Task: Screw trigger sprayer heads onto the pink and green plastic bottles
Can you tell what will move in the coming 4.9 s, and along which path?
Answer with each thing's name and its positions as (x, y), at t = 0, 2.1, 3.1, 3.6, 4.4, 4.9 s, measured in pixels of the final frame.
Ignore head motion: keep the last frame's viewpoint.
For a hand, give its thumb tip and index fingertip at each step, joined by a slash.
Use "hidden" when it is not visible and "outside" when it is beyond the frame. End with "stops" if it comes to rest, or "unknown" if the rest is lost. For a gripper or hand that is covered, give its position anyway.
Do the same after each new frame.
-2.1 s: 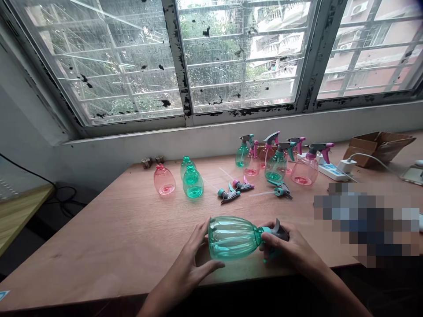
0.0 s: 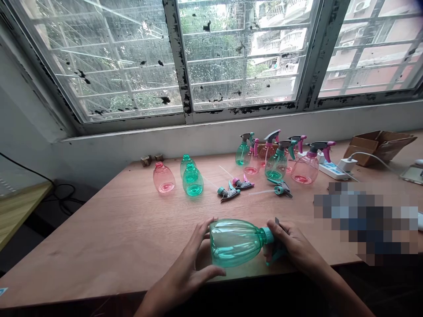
green plastic bottle: (236, 243) hidden (301, 176) stops
teal and gray trigger sprayer head: (277, 234) hidden (315, 153) stops
green plastic bottle: (193, 182) (193, 182) (192, 199) (193, 205) (189, 205) (189, 205)
teal and gray trigger sprayer head: (282, 189) (282, 189) (277, 192) (274, 199) (271, 214) (272, 216)
left hand: (223, 269)/(216, 219) (219, 258)/(230, 257) (199, 196)/(204, 178) (198, 209)/(187, 182) (195, 207)/(184, 184) (197, 210)/(183, 185)

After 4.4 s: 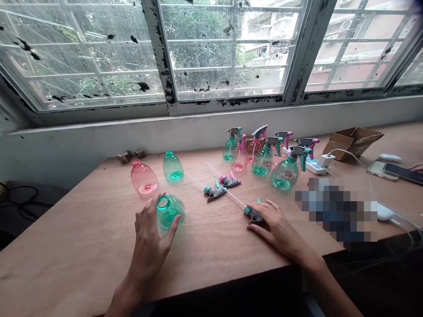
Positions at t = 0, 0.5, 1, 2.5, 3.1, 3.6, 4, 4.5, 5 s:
green plastic bottle: (170, 213) (170, 213) (187, 217) (210, 236) (215, 237) (216, 240) (218, 235) stops
teal and gray trigger sprayer head: (256, 216) (258, 220) (271, 232) (254, 243) (259, 240) (261, 242) (262, 241) stops
left hand: (176, 216)/(162, 192) (180, 217)/(163, 192) (181, 228)/(185, 205) (206, 255)/(201, 221) (202, 251)/(194, 218) (211, 265)/(209, 225) (209, 258)/(199, 217) (209, 263)/(191, 215) (210, 264)/(196, 218)
right hand: (251, 224)/(245, 208) (254, 223)/(246, 208) (265, 235)/(257, 221) (249, 231)/(236, 231) (242, 241)/(241, 232) (243, 244)/(243, 236) (245, 244)/(243, 234) (246, 243)/(243, 234) (247, 239)/(246, 232)

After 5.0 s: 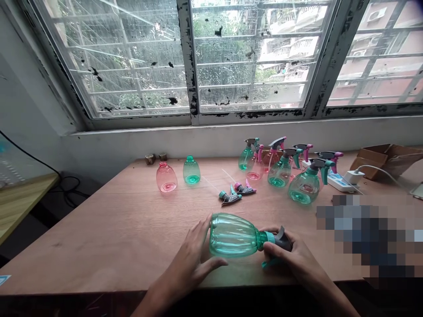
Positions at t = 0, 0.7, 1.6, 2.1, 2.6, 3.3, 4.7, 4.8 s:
green plastic bottle: (234, 235) (236, 236) (237, 237) (237, 237) (238, 244) (224, 239) (226, 244) (227, 244)
teal and gray trigger sprayer head: (280, 240) (284, 237) (284, 239) (284, 239) (285, 243) (270, 237) (271, 242) (272, 242)
left hand: (224, 261)/(213, 215) (225, 263)/(216, 216) (225, 262)/(214, 213) (224, 263)/(213, 212) (231, 274)/(222, 227) (208, 266)/(200, 222) (215, 272)/(203, 219) (215, 274)/(204, 220)
right hand: (263, 241)/(261, 236) (268, 238)/(265, 230) (267, 239)/(263, 233) (267, 239)/(262, 233) (268, 245)/(264, 235) (254, 237)/(252, 227) (256, 243)/(253, 236) (256, 243)/(253, 237)

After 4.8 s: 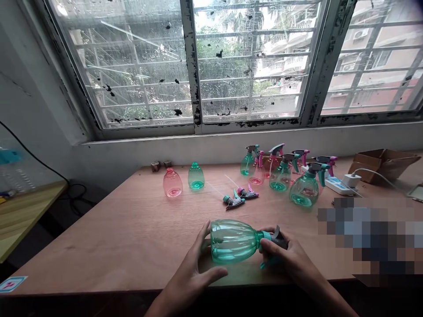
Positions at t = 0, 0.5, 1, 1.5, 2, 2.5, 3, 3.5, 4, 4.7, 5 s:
left hand: (225, 267)/(212, 220) (226, 268)/(211, 220) (226, 269)/(212, 219) (226, 276)/(211, 219) (226, 276)/(211, 220) (227, 279)/(211, 220) (226, 281)/(212, 222) (224, 270)/(212, 221) stops

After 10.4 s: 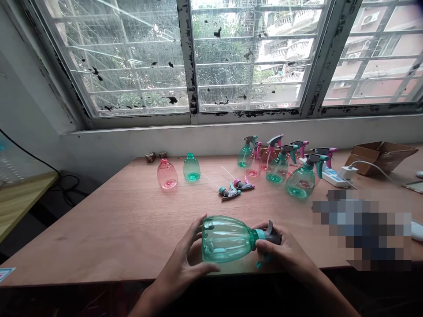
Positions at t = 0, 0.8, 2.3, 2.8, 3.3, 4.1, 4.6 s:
green plastic bottle: (227, 239) (255, 196) (271, 182) (275, 174) stops
teal and gray trigger sprayer head: (269, 234) (297, 183) (275, 153) (283, 156) stops
pink plastic bottle: (167, 174) (167, 174) (175, 153) (175, 139) (185, 129) (188, 131) (202, 128)
pink and gray trigger sprayer head: (244, 185) (244, 185) (244, 185) (240, 182) (229, 162) (223, 144) (218, 139)
left hand: (218, 265)/(207, 214) (213, 240)/(197, 194) (181, 155)/(176, 149) (183, 142)/(178, 133) (190, 135)/(185, 119) (192, 136)/(192, 125) (205, 138)/(208, 122)
right hand: (254, 241)/(252, 236) (275, 195)/(272, 191) (251, 159)/(242, 147) (236, 183)/(235, 178) (223, 167)/(222, 164) (217, 140)/(216, 139) (214, 133)/(213, 132)

